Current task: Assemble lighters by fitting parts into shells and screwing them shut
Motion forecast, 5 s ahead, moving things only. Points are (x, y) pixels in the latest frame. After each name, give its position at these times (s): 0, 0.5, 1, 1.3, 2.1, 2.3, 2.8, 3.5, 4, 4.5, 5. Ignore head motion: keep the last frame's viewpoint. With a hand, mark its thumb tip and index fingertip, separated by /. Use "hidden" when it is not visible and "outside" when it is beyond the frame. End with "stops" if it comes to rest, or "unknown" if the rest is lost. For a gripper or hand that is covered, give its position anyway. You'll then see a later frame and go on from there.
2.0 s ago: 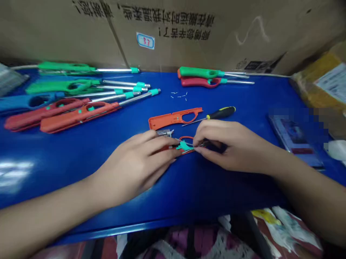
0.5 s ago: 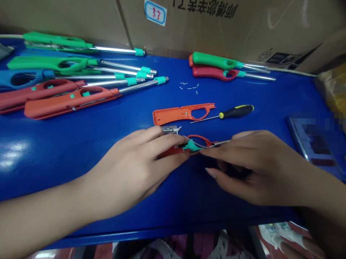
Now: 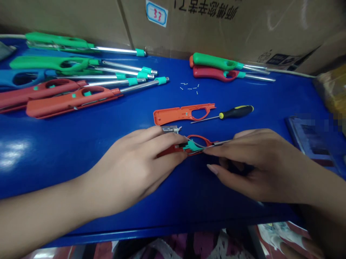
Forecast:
clear lighter gas tank: (169, 129) (169, 129) (169, 129) (164, 132) (160, 130) (157, 132) (169, 134) (176, 145) stops
left hand: (177, 162)/(190, 154) (177, 161)/(190, 155) (178, 162)/(190, 155) (168, 135)/(173, 133) (162, 134)/(168, 129) (160, 135)/(163, 130) (174, 141)/(177, 131) (181, 153)/(189, 145) (179, 152)/(187, 143) stops
right hand: (214, 167)/(213, 166) (215, 166)/(209, 162) (213, 168)/(215, 168) (215, 151)/(206, 148) (212, 150)/(213, 152) (210, 150)/(213, 152) (214, 148)/(213, 150) (207, 147)/(204, 148) (206, 146)/(200, 148) stops

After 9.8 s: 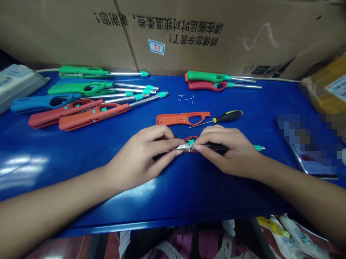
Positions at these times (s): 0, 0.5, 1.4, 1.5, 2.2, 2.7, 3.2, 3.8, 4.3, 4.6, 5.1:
clear lighter gas tank: (178, 147) (179, 149) (180, 149) (180, 149) (179, 150) (179, 151) (178, 148) (178, 148) (176, 146) (170, 148) (166, 150)
left hand: (179, 154)/(189, 144) (180, 155)/(189, 144) (181, 156)/(189, 145) (181, 155)/(190, 146) (181, 155)/(189, 146) (181, 156)/(190, 147) (180, 153)/(187, 144) (181, 153)/(189, 144) (181, 152)/(187, 142) (175, 151)/(181, 147) (171, 153)/(176, 149)
right hand: (197, 148)/(193, 150) (197, 148)/(194, 151) (197, 149)/(195, 153) (197, 149)/(195, 153) (197, 147)/(196, 151) (197, 148)/(195, 153) (198, 146)/(196, 151) (199, 146)/(198, 150) (199, 142)/(197, 146) (205, 132)/(201, 137) (200, 140)/(193, 135)

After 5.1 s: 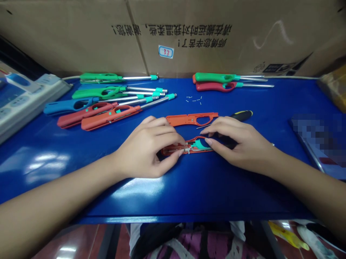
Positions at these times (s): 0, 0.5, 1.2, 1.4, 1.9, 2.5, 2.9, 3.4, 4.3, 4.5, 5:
orange lighter body with teal trigger and metal nozzle: (195, 147) (195, 146) (196, 144) (196, 144) (196, 144) (197, 143) (197, 142) stops
left hand: (180, 152)/(184, 148) (183, 148)/(184, 147) (184, 148)/(186, 145) (185, 147)/(185, 145) (183, 145)/(185, 144) (182, 145)/(185, 136) (182, 147)/(186, 140) (187, 151)/(197, 140) (187, 150)/(195, 139) (187, 150)/(195, 138) (187, 149)/(196, 142)
right hand: (208, 140)/(201, 135) (203, 151)/(197, 140) (204, 150)/(197, 138) (204, 150)/(197, 138) (205, 149)/(198, 137) (204, 162)/(189, 145) (204, 162)/(189, 142) (225, 137)/(220, 132) (230, 147)/(225, 146) (230, 142)/(225, 148) (226, 143)/(226, 146)

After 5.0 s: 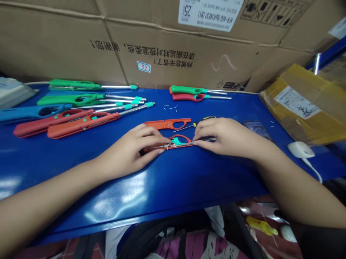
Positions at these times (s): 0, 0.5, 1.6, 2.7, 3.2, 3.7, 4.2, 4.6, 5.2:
left hand: (163, 150)/(172, 144) (163, 150)/(174, 148) (162, 151)/(175, 147) (160, 151)/(175, 147) (159, 152)/(176, 148) (159, 151)/(176, 148) (161, 154)/(173, 146) (150, 128)/(155, 123) (148, 131)/(153, 127)
right hand: (196, 143)/(197, 146) (192, 141)/(194, 145) (190, 144)/(193, 143) (190, 149)/(184, 149) (188, 156)/(188, 156) (188, 156)/(184, 156) (190, 140)/(185, 142) (195, 128)/(182, 127) (190, 130)/(179, 127)

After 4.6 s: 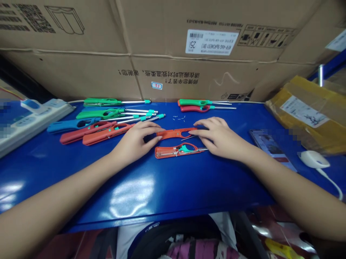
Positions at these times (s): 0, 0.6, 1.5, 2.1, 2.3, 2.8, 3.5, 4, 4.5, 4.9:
orange lighter shell cover: (176, 133) (174, 134) (178, 146) (177, 151) (176, 151) (178, 152) (178, 153) stops
left hand: (163, 137)/(166, 132) (161, 139)/(164, 136) (170, 155)/(169, 144) (168, 159)/(166, 153) (170, 159)/(168, 153) (171, 160)/(169, 153) (172, 162)/(169, 155) (173, 162)/(170, 154) stops
right hand: (202, 136)/(190, 135) (198, 138)/(187, 135) (189, 151)/(185, 140) (187, 155)/(182, 146) (189, 154)/(183, 145) (190, 155)/(184, 146) (191, 157)/(185, 147) (193, 157)/(187, 148) stops

